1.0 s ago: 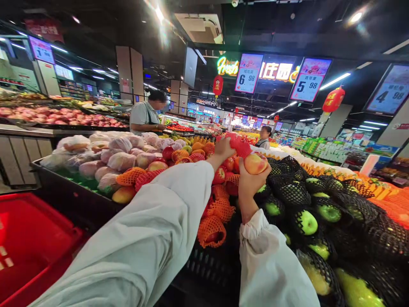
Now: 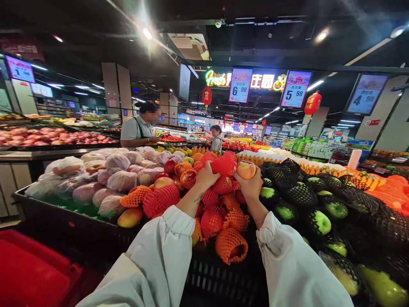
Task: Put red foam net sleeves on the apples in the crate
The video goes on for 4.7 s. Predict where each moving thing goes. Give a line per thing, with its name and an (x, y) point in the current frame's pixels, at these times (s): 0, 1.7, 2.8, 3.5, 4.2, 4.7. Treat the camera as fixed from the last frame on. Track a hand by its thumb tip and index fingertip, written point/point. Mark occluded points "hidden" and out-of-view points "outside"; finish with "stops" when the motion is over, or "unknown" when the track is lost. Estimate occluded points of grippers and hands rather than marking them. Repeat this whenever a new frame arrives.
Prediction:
red-yellow apple: (246, 169) (259, 169) (229, 177) (231, 176) (230, 175) (227, 172)
red foam net sleeve: (222, 164) (211, 164) (221, 167) (215, 165) (223, 176) (213, 176)
left hand: (218, 173)/(211, 163) (209, 158)/(204, 160) (221, 162)/(222, 166) (219, 167)/(216, 157) (230, 176)/(230, 163) (233, 172)/(226, 160)
right hand: (233, 171)/(249, 167) (247, 171)/(266, 163) (221, 187)/(231, 167) (221, 186)/(233, 168) (223, 186)/(231, 167) (220, 184)/(229, 164)

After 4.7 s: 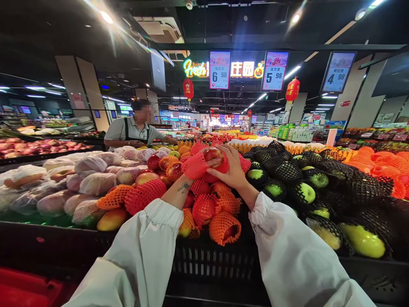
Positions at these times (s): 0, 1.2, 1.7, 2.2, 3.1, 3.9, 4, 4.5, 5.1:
red-yellow apple: (214, 158) hidden (214, 161) (219, 166) (220, 156) (220, 156) (218, 157) (223, 157) (211, 149)
red foam net sleeve: (200, 163) (208, 157) (217, 162) (217, 161) (215, 163) (215, 162) (215, 162) (218, 164) (208, 155)
right hand: (208, 170)/(214, 149) (225, 153)/(226, 156) (237, 148)/(237, 152) (231, 151)/(235, 153) (213, 161)/(222, 146) (222, 155)/(225, 145) (219, 156)/(221, 147) (232, 150)/(224, 153) (220, 155)/(223, 148)

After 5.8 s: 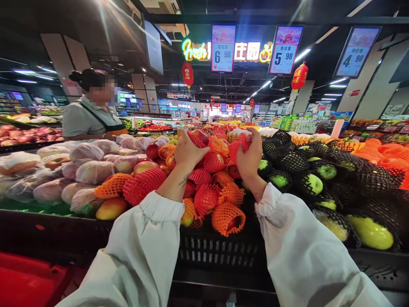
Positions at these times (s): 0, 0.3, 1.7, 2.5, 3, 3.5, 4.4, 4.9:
red-yellow apple: (199, 139) (199, 151) (196, 134) (202, 144) stops
red foam net sleeve: (197, 142) (200, 152) (196, 137) (201, 144) (205, 144) stops
red foam net sleeve: (238, 148) (238, 147) (238, 151) (254, 135) (227, 149) (239, 144) (232, 144) (232, 139)
left hand: (207, 150)/(188, 132) (205, 164)/(193, 145) (207, 144)/(187, 122) (230, 160)/(222, 139) (226, 158)/(224, 149) (226, 157)/(222, 146) (193, 198)/(183, 188) (197, 150)/(195, 152)
right hand: (243, 148)/(244, 128) (242, 149)/(240, 130) (216, 171)/(215, 152) (251, 145)/(254, 122) (227, 155)/(225, 140) (246, 144)/(244, 134) (232, 147)/(228, 134) (231, 144)/(226, 137)

